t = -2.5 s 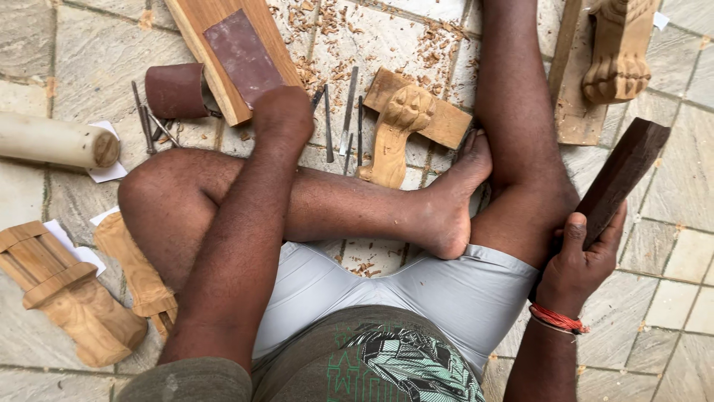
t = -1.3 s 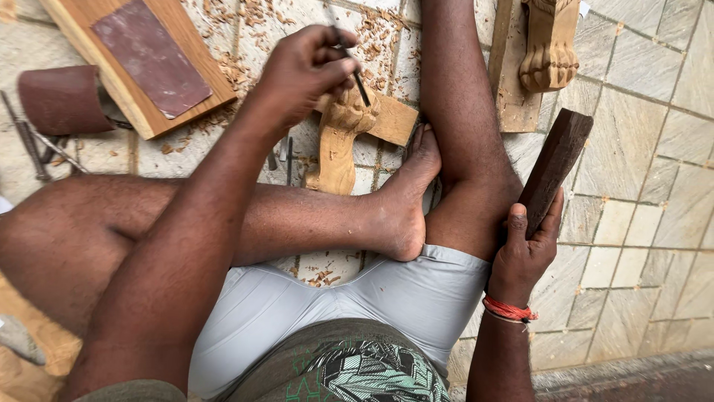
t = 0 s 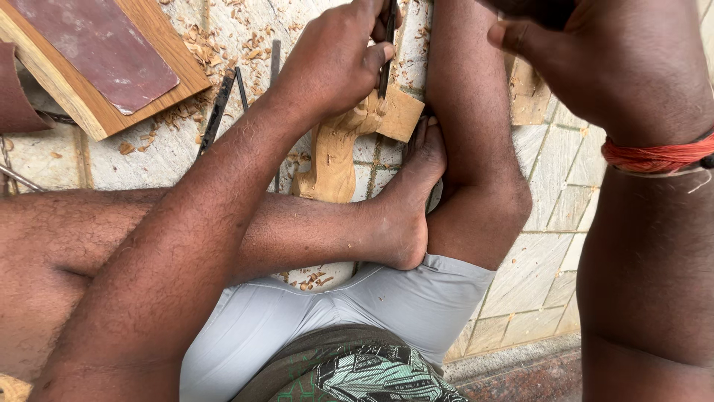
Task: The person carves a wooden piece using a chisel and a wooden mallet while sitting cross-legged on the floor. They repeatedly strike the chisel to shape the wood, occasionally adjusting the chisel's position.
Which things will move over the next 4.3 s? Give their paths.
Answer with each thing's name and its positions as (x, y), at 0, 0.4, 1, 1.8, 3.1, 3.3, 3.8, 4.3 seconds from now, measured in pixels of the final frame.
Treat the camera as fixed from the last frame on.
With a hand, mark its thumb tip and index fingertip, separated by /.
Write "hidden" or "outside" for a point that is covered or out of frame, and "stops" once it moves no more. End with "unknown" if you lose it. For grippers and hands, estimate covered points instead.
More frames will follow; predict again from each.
dark wooden mallet block: (541, 9) hidden hidden (568, 18) (558, 72) (548, 57) (574, 56) (583, 87)
narrow dark chisel: (387, 45) (385, 47) (387, 51) (392, 59) (406, 66) (400, 66) (393, 67) (375, 56)
left hand: (390, 49)/(384, 8) (386, 45)/(377, 38) (388, 43)/(380, 43) (395, 50)/(390, 45) (404, 65)/(402, 59) (405, 70)/(408, 49) (391, 62)/(394, 46) (376, 46)/(366, 41)

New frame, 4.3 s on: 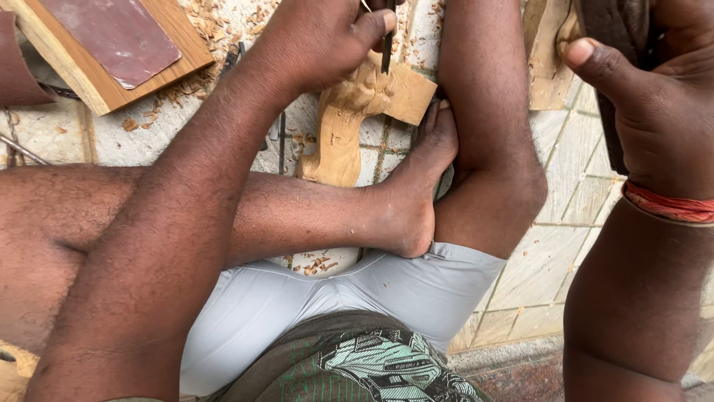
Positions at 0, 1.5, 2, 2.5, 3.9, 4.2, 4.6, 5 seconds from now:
dark wooden mallet block: (614, 56) (592, 37) (594, 37) (606, 122) (574, 236) (576, 227) stops
narrow dark chisel: (388, 28) (397, 23) (399, 25) (356, 64) (236, 117) hidden hidden hidden
left hand: (389, 16)/(380, 11) (397, 42)/(392, 8) (396, 46)/(392, 7) (369, 70)/(360, 59) (204, 101)/(196, 104) (227, 89)/(225, 89) (228, 102)/(215, 101) (247, 107)/(226, 104)
right hand: (569, 50)/outside (545, 52)/(558, 32) (556, 44)/(567, 22) (583, 157)/(639, 83) (538, 244)/(549, 235) (537, 241)/(552, 232) (537, 240)/(554, 227) (534, 238)/(553, 224)

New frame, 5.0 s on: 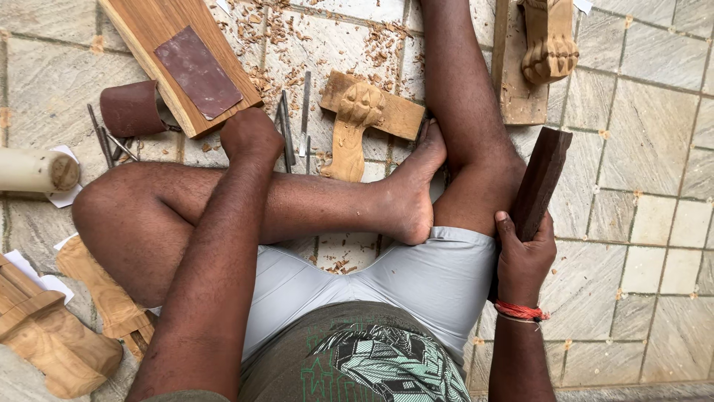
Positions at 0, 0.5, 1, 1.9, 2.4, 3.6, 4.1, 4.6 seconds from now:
dark wooden mallet block: (533, 199) (525, 192) (439, 201) (441, 142) (464, 145) (456, 156) (450, 145) (456, 149)
wide flat steel chisel: (278, 121) (264, 91) (382, 125) (388, 113) (405, 134) (398, 123) stops
left hand: (269, 136)/(255, 135) (284, 100)/(282, 90) (388, 139)/(382, 139) (397, 116)/(395, 102) (408, 134)/(398, 132) (403, 119)/(394, 118) stops
right hand: (500, 212)/(518, 201) (492, 206)/(510, 194) (448, 226)/(475, 195) (403, 186)/(462, 151) (415, 189)/(483, 161) (407, 188)/(479, 167) (405, 183)/(470, 152) (413, 182)/(478, 155)

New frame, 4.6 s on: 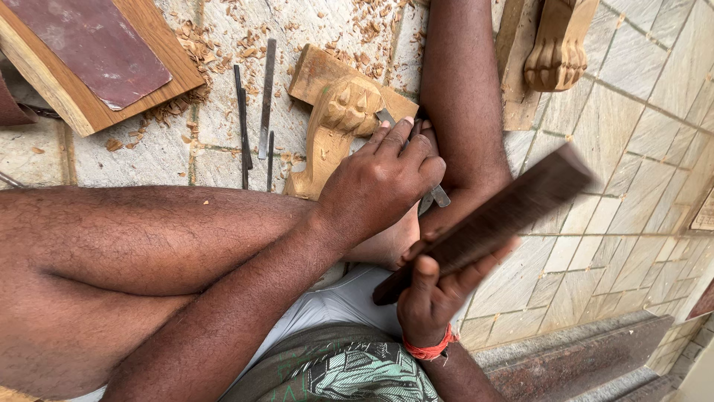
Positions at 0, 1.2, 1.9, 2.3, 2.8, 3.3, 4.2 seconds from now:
dark wooden mallet block: (491, 223) (478, 206) (501, 216) (482, 212) (538, 245) (530, 263) (536, 256)
wide flat steel chisel: (413, 156) (421, 147) (428, 151) (429, 142) (285, 43) (302, 102) (424, 55)
left hand: (420, 164)/(419, 156) (428, 157)/(423, 158) (446, 157)/(432, 158) (450, 144)/(435, 146) (330, 50)/(328, 36) (336, 121)/(330, 106) (416, 72)/(422, 50)
right hand: (432, 255)/(514, 234) (430, 254)/(508, 228) (462, 256)/(532, 229) (448, 250)/(517, 220) (511, 272)/(567, 241) (515, 284)/(550, 238) (525, 282)/(546, 218)

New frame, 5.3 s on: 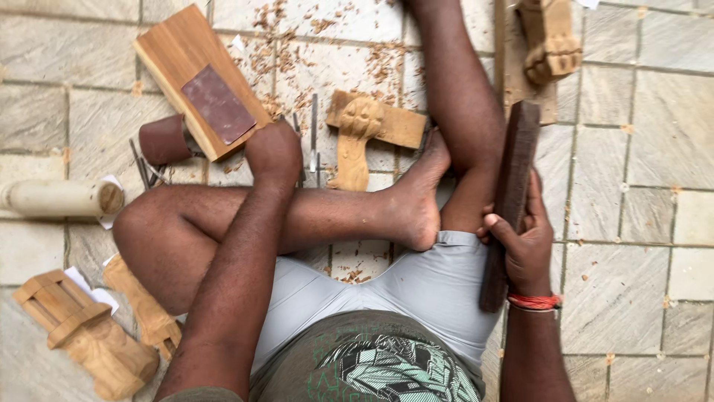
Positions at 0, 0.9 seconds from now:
long slim flat steel chisel: (314, 132) (314, 90)
left hand: (291, 138)/(284, 144) (322, 94)/(312, 97)

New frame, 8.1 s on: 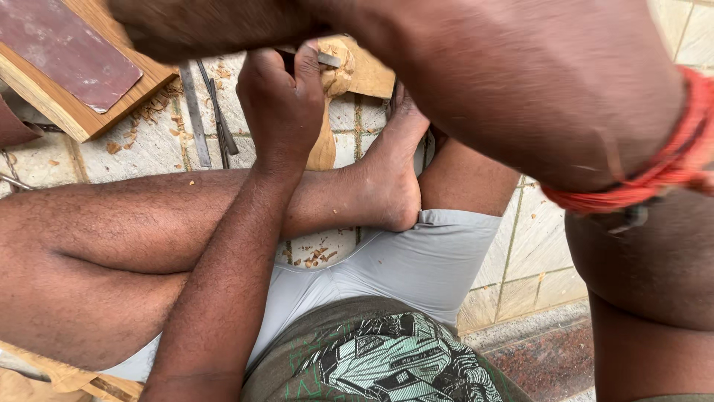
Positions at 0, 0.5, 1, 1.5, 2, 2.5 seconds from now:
dark wooden mallet block: hidden hidden (361, 12) (538, 166) (567, 153) (561, 159)
long slim flat steel chisel: (299, 53) (284, 42) (337, 55) (266, 2) (232, 100) (249, 104)
left hand: (308, 41)/(293, 53) (309, 42)/(298, 45) (330, 37)/(319, 35) (288, 5)/outside (232, 112)/(219, 115) (188, 87)/(185, 91)

